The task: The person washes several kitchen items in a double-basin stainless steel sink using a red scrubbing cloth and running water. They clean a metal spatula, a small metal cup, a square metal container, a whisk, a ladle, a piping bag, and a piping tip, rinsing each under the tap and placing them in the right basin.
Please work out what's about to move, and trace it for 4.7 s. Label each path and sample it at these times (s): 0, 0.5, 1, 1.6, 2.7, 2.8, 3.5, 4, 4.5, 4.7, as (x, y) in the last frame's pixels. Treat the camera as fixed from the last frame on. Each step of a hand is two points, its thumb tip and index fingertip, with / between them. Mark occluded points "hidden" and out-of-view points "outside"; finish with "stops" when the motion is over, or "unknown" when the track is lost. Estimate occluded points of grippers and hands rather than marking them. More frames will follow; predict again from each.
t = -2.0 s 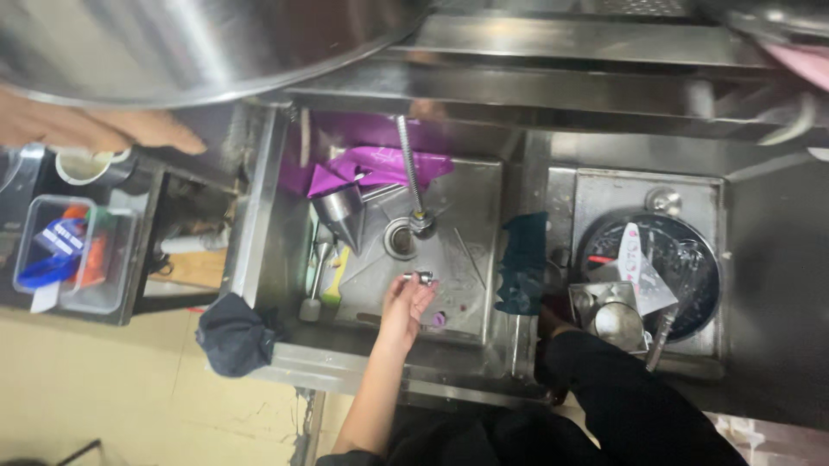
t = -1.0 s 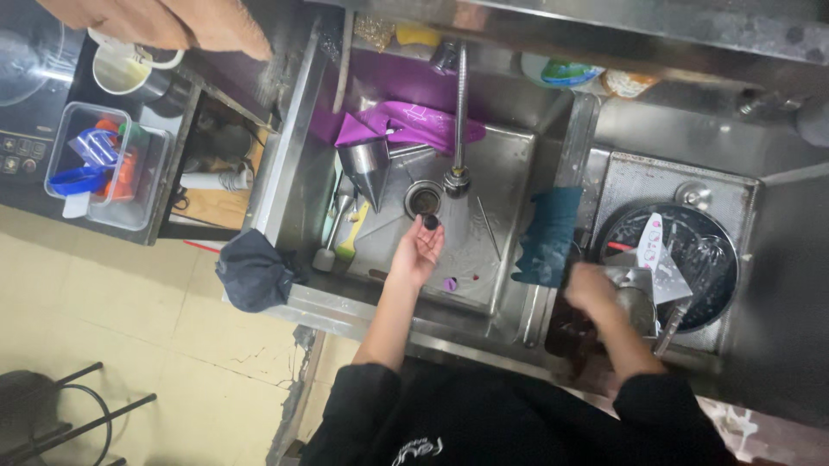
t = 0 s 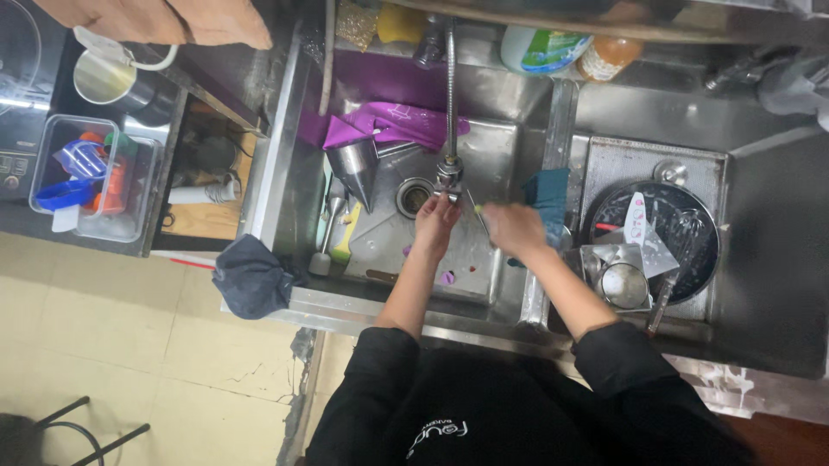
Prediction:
small cleaning brush with green handle: (475, 207) (467, 204) (476, 199) (475, 204) (487, 206) (482, 218) (514, 215) (500, 228) (484, 250) (487, 257)
red scrubbing cloth: hidden (493, 243) (498, 241) (505, 248) (505, 249) (508, 264) (536, 275) (532, 278) (522, 283) (523, 289)
left hand: (443, 192)/(448, 196) (440, 192)/(446, 191) (448, 191)/(452, 188) (450, 187)/(454, 184) (457, 192)/(461, 189) (451, 187)/(458, 179) (454, 175)/(463, 168) (402, 230)/(403, 229) (93, 173)/(72, 174) (263, 210)/(268, 204)
right hand: (487, 213)/(487, 215) (485, 219)/(477, 212) (486, 217)/(474, 208) (485, 215)/(482, 216) (498, 224)/(489, 219) (490, 225)/(486, 229) (531, 235)/(524, 239) (521, 243)/(523, 240) (511, 256)/(509, 251) (509, 262)/(512, 258)

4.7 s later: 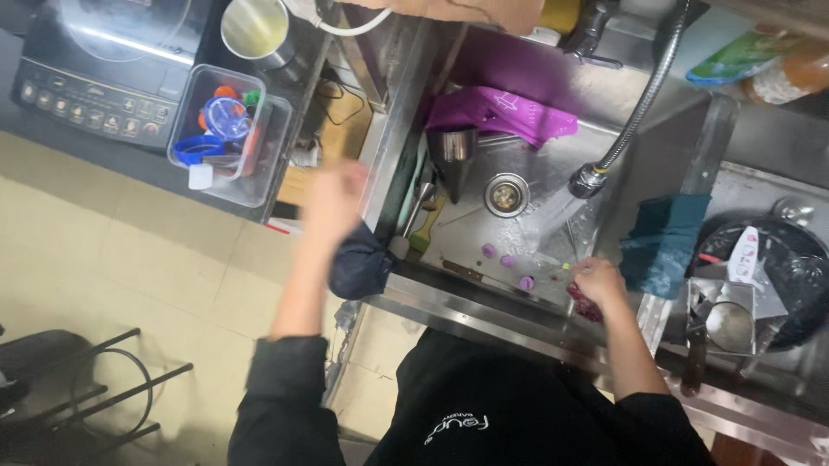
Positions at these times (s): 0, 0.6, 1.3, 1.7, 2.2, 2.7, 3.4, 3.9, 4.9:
red scrubbing cloth: (584, 302) (590, 314) (587, 296) (611, 285) (577, 252) (802, 271) (666, 298) (595, 278) (609, 278)
long metal spatula with wooden handle: (481, 278) (481, 278) (501, 283) (532, 256) (655, 215) (665, 282) hidden hidden hidden
steel hand blender shaft with white end: (413, 214) (413, 214) (413, 214) (413, 214) (413, 214) (413, 214) (419, 205) (492, 229) (544, 217)
long thin black brush: hidden (431, 158) (489, 206) stops
left hand: (351, 184)/(355, 178) (436, 201)/(411, 185) (475, 284)/(469, 279) (487, 267)/(482, 275) (560, 248)/(555, 272) (576, 294)/(570, 308) (417, 234)/(408, 233) (474, 247)/(477, 236) (526, 227)/(517, 216)
right hand: (575, 271)/(577, 268) (597, 293)/(590, 281) (605, 279)/(594, 277) (649, 283)/(623, 267) (568, 248)/(566, 242) (822, 249)/(818, 256) (689, 299)/(669, 280) (602, 278)/(604, 262) (645, 276)/(619, 264)

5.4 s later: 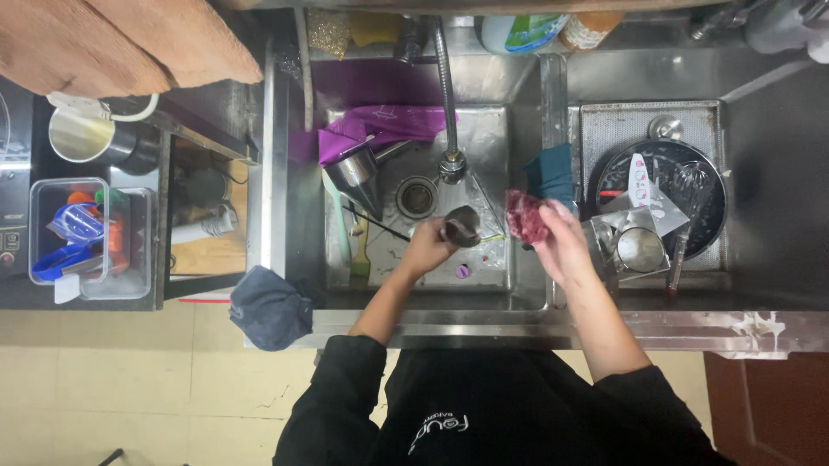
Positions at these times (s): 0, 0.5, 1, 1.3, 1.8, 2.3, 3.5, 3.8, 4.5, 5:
red scrubbing cloth: (526, 216) (504, 235) (503, 224) (495, 224) (494, 267) (499, 270) (488, 269) (497, 263) (499, 278) (512, 284)
steel hand blender shaft with white end: (451, 230) (458, 238) (454, 236) (451, 235) (452, 231) (444, 244) (431, 234) (434, 233) (441, 236) (436, 240)
left hand: (463, 240)/(457, 229) (461, 242)/(459, 237) (451, 241)/(454, 232) (450, 242)/(457, 226) (451, 234)/(449, 226) (461, 255)/(462, 237) (478, 267)/(479, 225) (494, 266)/(489, 229) (484, 272)/(491, 226) (477, 269)/(492, 225)
right hand: (542, 214)/(540, 209) (495, 236)/(503, 220) (498, 232)/(506, 219) (499, 238)/(502, 219) (475, 261)/(483, 255) (497, 270)/(488, 271) (494, 278)/(488, 259) (506, 283)/(491, 266) (499, 290)/(487, 268) (506, 292)/(485, 279)

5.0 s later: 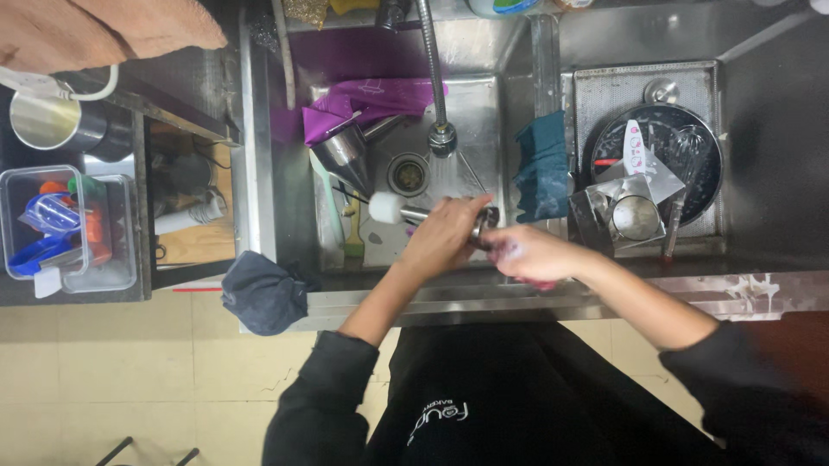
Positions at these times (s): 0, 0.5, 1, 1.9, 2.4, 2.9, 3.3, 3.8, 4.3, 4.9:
red scrubbing cloth: (508, 259) (506, 273) (491, 264) (507, 271) (483, 265) (531, 237) (541, 199) (554, 164) (589, 206) (559, 205)
steel hand blender shaft with white end: (427, 216) (426, 213) (433, 218) (428, 208) (424, 220) (421, 215) (439, 216) (447, 187) (446, 165) (381, 202)
left hand: (471, 245)/(486, 200) (480, 236)/(495, 212) (483, 240)/(487, 209) (474, 250)/(494, 209) (475, 235)/(484, 211) (445, 219)/(430, 195) (469, 231)/(453, 191) (462, 207)/(452, 169) (469, 175)/(452, 145) (413, 214)/(417, 197)
right hand: (501, 267)/(481, 254) (499, 287)/(481, 265) (495, 275)/(483, 251) (499, 289)/(481, 261) (489, 289)/(481, 267) (536, 256)/(508, 215) (537, 212)/(538, 192) (545, 174)/(553, 159) (583, 205)/(587, 196) (562, 199)/(560, 193)

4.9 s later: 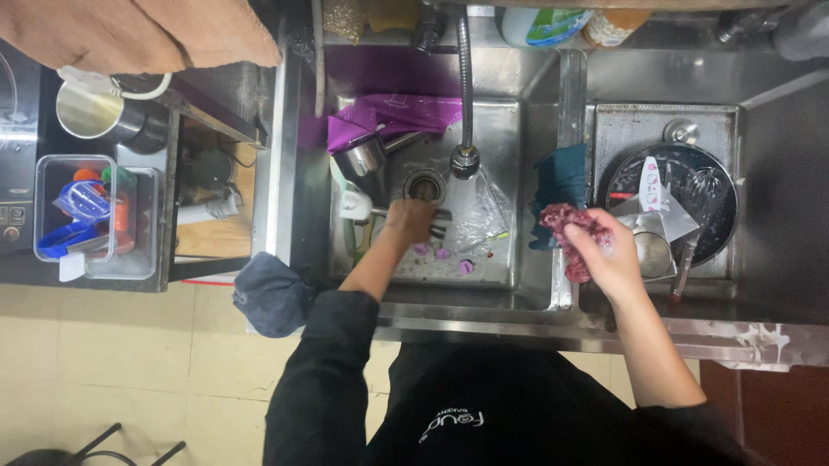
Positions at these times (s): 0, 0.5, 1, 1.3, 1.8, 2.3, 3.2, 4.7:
red scrubbing cloth: (571, 234) (575, 230) (521, 247) (524, 267) (526, 275) hidden hidden (593, 251)
steel hand blender shaft with white end: (394, 214) (467, 219) (488, 242) (491, 255) (466, 250) (464, 257) (466, 264) (459, 186)
left hand: (424, 228)/(430, 211) (471, 237)/(480, 205) (492, 267)/(514, 236) (499, 279)/(513, 249) (504, 279)/(520, 248) (497, 289)/(511, 254) (512, 300)/(521, 252) (483, 201)/(461, 172)
right hand: (575, 228)/(574, 223) (571, 231)/(580, 205) (534, 266)/(509, 250) (526, 270)/(535, 264) (525, 276)/(534, 275) (522, 281)/(530, 279) (524, 279)/(521, 275) (602, 241)/(600, 223)

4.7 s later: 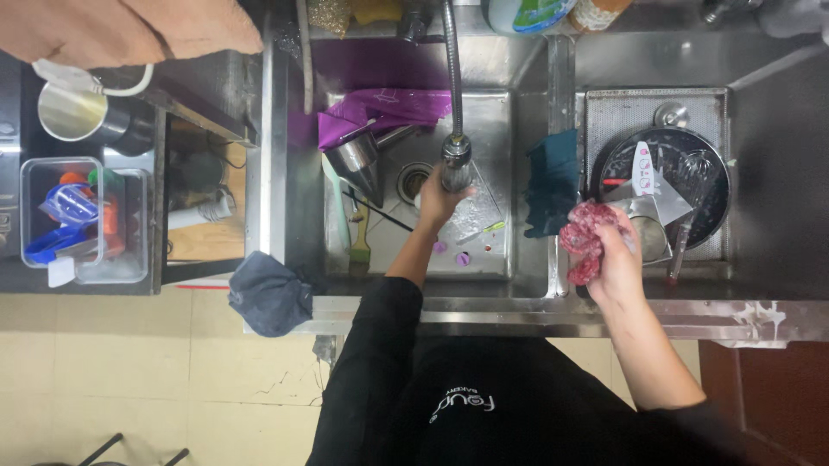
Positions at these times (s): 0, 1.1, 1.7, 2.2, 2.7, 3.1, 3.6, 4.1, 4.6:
red scrubbing cloth: (588, 237) (603, 238) (638, 228) (524, 225) (527, 233) (555, 211) (522, 220) (547, 260) (526, 249)
steel hand blender shaft with white end: (452, 179) (445, 208) (489, 203) (505, 211) (489, 207) (494, 215) (478, 227) (473, 224) (465, 222)
left hand: (477, 193)/(454, 165) (455, 232)/(456, 192) (504, 229)/(498, 181) (518, 236)/(518, 187) (515, 235)/(522, 189) (513, 242)/(520, 196) (508, 261)/(523, 212) (510, 268)/(526, 235) (507, 267)/(524, 231)
right hand: (597, 227)/(595, 209) (630, 219)/(607, 207) (643, 237)/(639, 219) (529, 241)/(535, 226) (514, 253)/(518, 226) (539, 223)/(544, 204) (534, 245)/(523, 236) (542, 270)/(520, 254) (547, 269)/(519, 242)

